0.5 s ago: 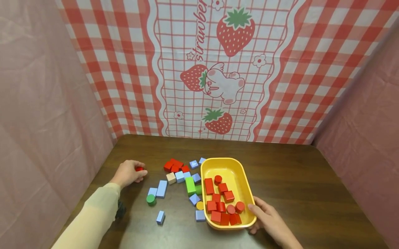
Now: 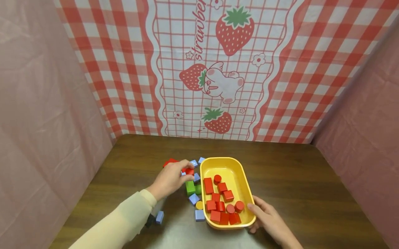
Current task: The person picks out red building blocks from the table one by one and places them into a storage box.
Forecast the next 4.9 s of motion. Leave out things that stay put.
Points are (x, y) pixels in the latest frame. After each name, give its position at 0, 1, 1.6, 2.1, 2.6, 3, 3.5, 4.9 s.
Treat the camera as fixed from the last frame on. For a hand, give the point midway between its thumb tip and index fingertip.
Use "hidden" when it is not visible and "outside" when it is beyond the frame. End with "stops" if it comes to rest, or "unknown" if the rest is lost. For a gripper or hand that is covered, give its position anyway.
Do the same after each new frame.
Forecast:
red cylinder block: (190, 172) hidden (220, 188) stops
short red block: (168, 163) (168, 163) (168, 163) (171, 164) (177, 156) (211, 170) stops
left hand: (198, 173) (224, 189) (218, 175) (174, 163) (183, 158) (215, 169) (213, 172) (180, 155)

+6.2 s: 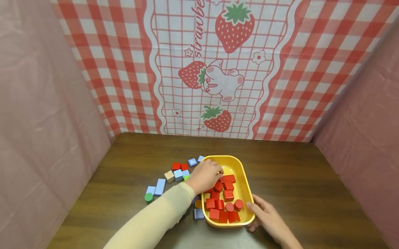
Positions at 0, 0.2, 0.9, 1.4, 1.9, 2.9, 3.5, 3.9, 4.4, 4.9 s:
red cube block: (176, 167) (176, 166) (175, 164) (172, 162) (208, 171) hidden (216, 183) (216, 183) (216, 183) hidden
red cube block: (185, 167) (185, 167) (185, 167) (185, 167) (185, 167) (185, 167) (187, 163) (188, 160) (190, 157) hidden
left hand: (225, 174) (208, 160) (178, 166) (177, 165) (214, 173) (224, 185) unknown

